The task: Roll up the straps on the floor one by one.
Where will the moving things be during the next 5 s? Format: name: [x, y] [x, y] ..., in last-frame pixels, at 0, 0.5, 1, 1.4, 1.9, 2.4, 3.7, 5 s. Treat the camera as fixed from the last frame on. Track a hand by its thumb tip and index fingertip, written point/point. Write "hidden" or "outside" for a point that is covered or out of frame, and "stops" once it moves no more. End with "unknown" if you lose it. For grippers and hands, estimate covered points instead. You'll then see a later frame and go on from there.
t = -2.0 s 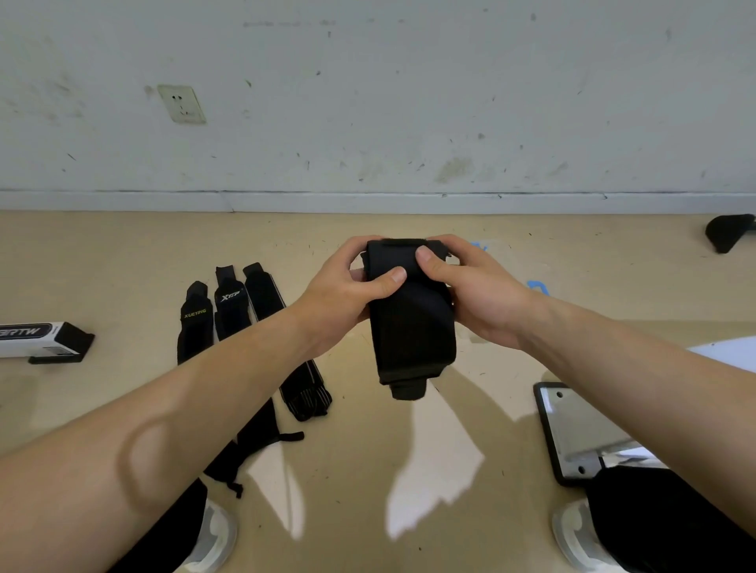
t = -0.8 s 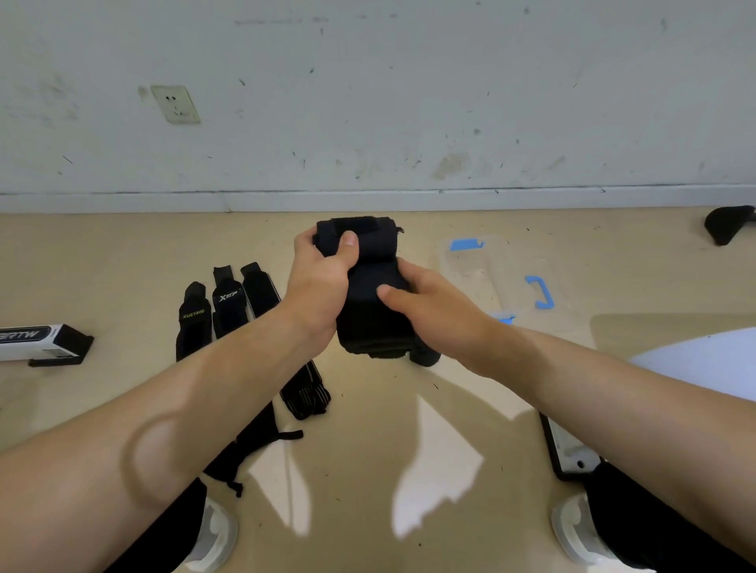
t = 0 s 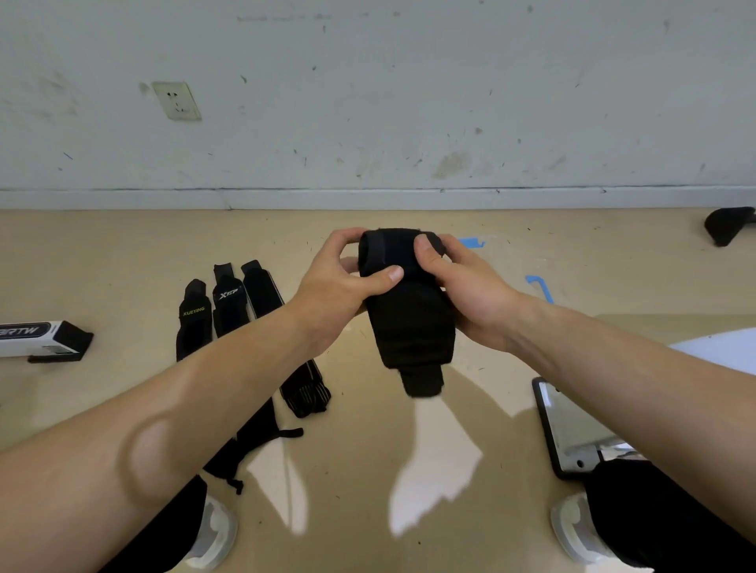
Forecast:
plain black wrist strap: [408, 295] [402, 290] [403, 288] [398, 287] [395, 291] [379, 274] [411, 282] [364, 258]
left hand: [399, 273]/[379, 240] [388, 247]/[391, 251] [392, 249]/[391, 244] [387, 257]/[386, 249] [384, 250]/[395, 266] [343, 226]/[364, 241] [398, 264]/[380, 227] [342, 232]/[352, 242]
right hand: [412, 238]/[405, 250] [403, 262]/[409, 239] [417, 241]/[403, 247] [413, 238]/[394, 253] [403, 259]/[404, 250] [393, 268]/[399, 275] [419, 225]/[393, 244] [399, 298]/[385, 282]

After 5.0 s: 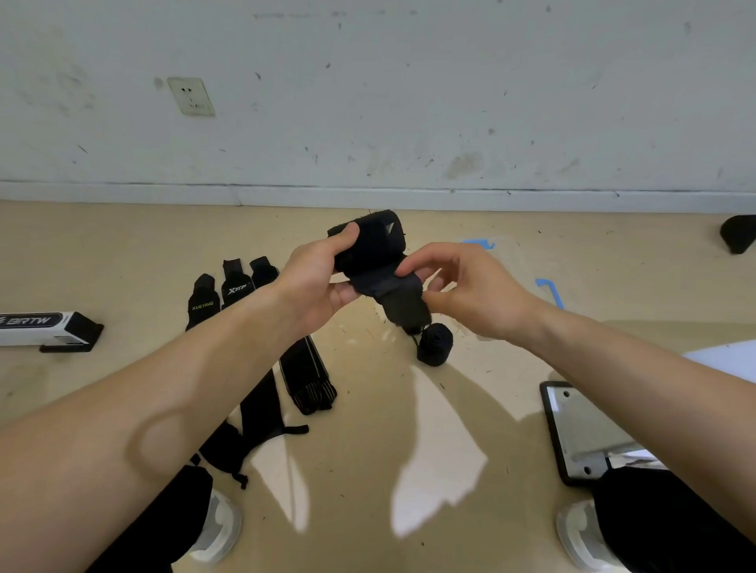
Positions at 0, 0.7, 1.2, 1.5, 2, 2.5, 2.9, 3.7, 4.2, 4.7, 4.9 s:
plain black wrist strap: [378, 256] [413, 276] [427, 260] [417, 272] [425, 295] [376, 275] [383, 281] [406, 300] [403, 317] [397, 359] [392, 359]
left hand: [356, 230]/[366, 240] [402, 289]/[398, 268] [411, 259]/[415, 254] [429, 254]/[411, 252] [419, 269]/[418, 262] [359, 251]/[372, 254] [374, 268]/[391, 272] [391, 262]/[402, 279] [395, 272]/[395, 289] [382, 322]/[387, 341] [377, 331]/[386, 343]
right hand: [412, 298]/[399, 281] [424, 253]/[424, 254] [435, 236]/[442, 241] [430, 241]/[436, 230] [436, 252]/[435, 251] [421, 315]/[393, 279] [410, 298]/[397, 290] [405, 284]/[394, 263] [410, 270]/[400, 299] [391, 334]/[387, 348] [378, 362]/[384, 351]

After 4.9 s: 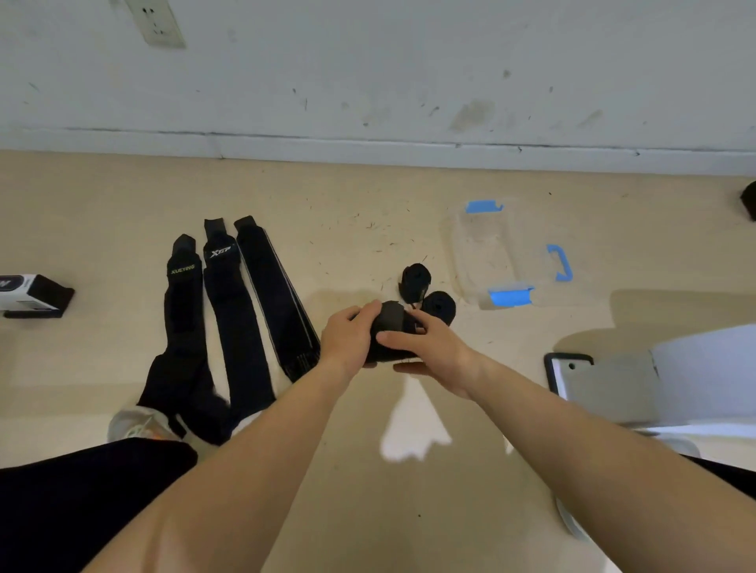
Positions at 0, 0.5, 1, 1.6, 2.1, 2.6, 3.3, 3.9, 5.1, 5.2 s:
plain black wrist strap: [392, 332] [378, 320] [380, 295] [381, 294] [381, 294] [381, 294] [381, 294] [381, 294] hidden hidden
black wrist strap with grey stripes and edging: [279, 301] [279, 301] [279, 301] [279, 301] [282, 298] [290, 293] [288, 269] [418, 233] [405, 244] [399, 249]
left hand: [376, 300]/[385, 313] [358, 298]/[362, 308] [363, 303]/[373, 294] [288, 348]/[272, 342] [309, 353]/[294, 358] [298, 319]/[284, 323] [258, 200]/[289, 176] [359, 147]/[393, 180] [404, 184]/[406, 172] [395, 176]/[390, 176]
right hand: [377, 335]/[383, 323] [364, 335]/[384, 314] [370, 309]/[388, 295] [330, 347]/[336, 329] [321, 349]/[328, 346] [325, 327]/[331, 313] [337, 218]/[323, 185] [436, 175]/[435, 202] [452, 180]/[438, 169] [451, 178]/[440, 171]

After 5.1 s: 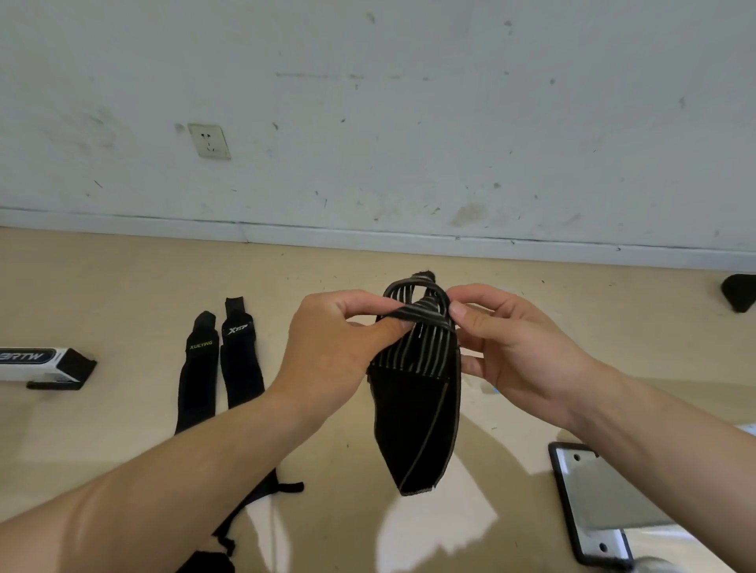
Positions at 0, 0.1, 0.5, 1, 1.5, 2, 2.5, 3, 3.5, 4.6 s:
black wrist strap with grey stripes and edging: [416, 380] [411, 382] [399, 368] [418, 376] [416, 391] [415, 375] [417, 392] [421, 374] [414, 394] [416, 395]
left hand: [413, 313]/[414, 307] [406, 306]/[402, 307] [391, 293]/[371, 281] [418, 325]/[412, 292] [410, 311]/[395, 314] [404, 318]/[399, 312] [411, 311]/[409, 314] [404, 330]/[414, 313] [399, 331]/[422, 324] [404, 341]/[414, 318]
right hand: [450, 313]/[439, 302] [449, 313]/[440, 305] [431, 312]/[435, 306] [425, 310]/[439, 311] [430, 318]/[441, 309] [435, 311]/[439, 300] [428, 321]/[439, 318] [434, 324]/[432, 309] [421, 337]/[434, 327] [422, 341]/[426, 321]

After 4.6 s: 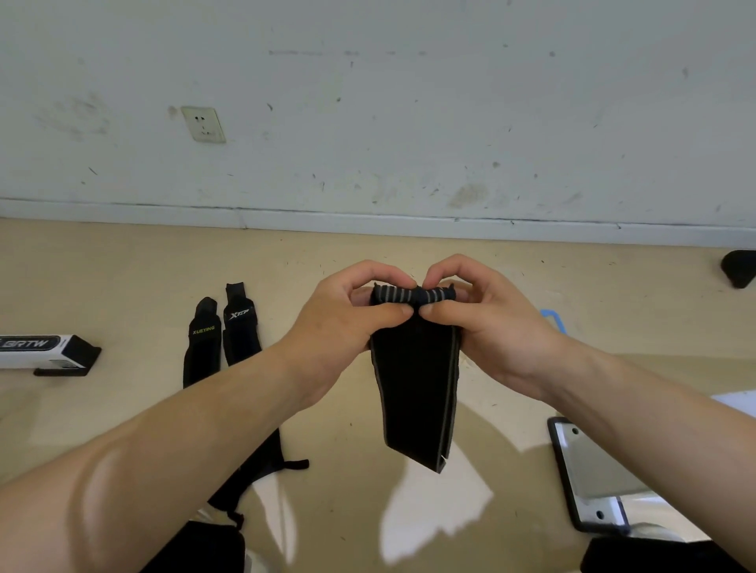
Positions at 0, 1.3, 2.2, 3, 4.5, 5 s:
black wrist strap with grey stripes and edging: [416, 366] [417, 352] [422, 344] [422, 343] [425, 334] [414, 354]
left hand: [403, 312]/[413, 289] [416, 289]/[421, 267] [416, 277]/[417, 263] [424, 281]/[413, 260] [424, 296]/[413, 285] [421, 255]/[418, 284]
right hand: [421, 312]/[424, 291] [434, 270]/[437, 267] [437, 276]/[437, 267] [435, 272]/[436, 258] [435, 284]/[436, 263] [426, 308]/[437, 280]

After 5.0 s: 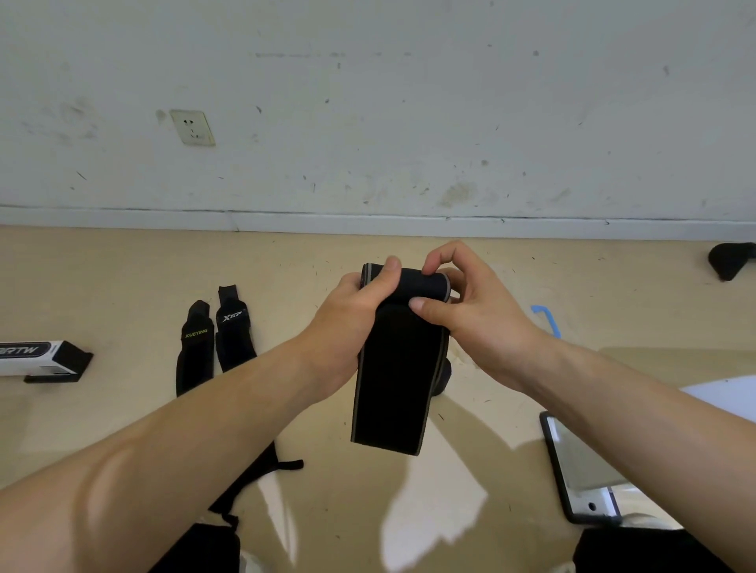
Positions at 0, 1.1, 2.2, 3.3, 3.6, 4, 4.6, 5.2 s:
black wrist strap with grey stripes and edging: [399, 348] [407, 333] [403, 319] [334, 291] [339, 305] [349, 267] [375, 325] [406, 318]
left hand: [403, 251]/[404, 281] [402, 281]/[413, 290] [386, 263]/[390, 265] [266, 224]/[262, 241] [264, 223]/[251, 229] [318, 220]/[310, 213] [359, 240]/[351, 226] [401, 262]/[396, 239]
right hand: [411, 303]/[420, 275] [416, 285]/[417, 259] [404, 289]/[414, 270] [392, 325]/[391, 340] [391, 345]/[404, 360] [391, 351]/[406, 326] [383, 314]/[378, 296] [440, 237]/[409, 256]

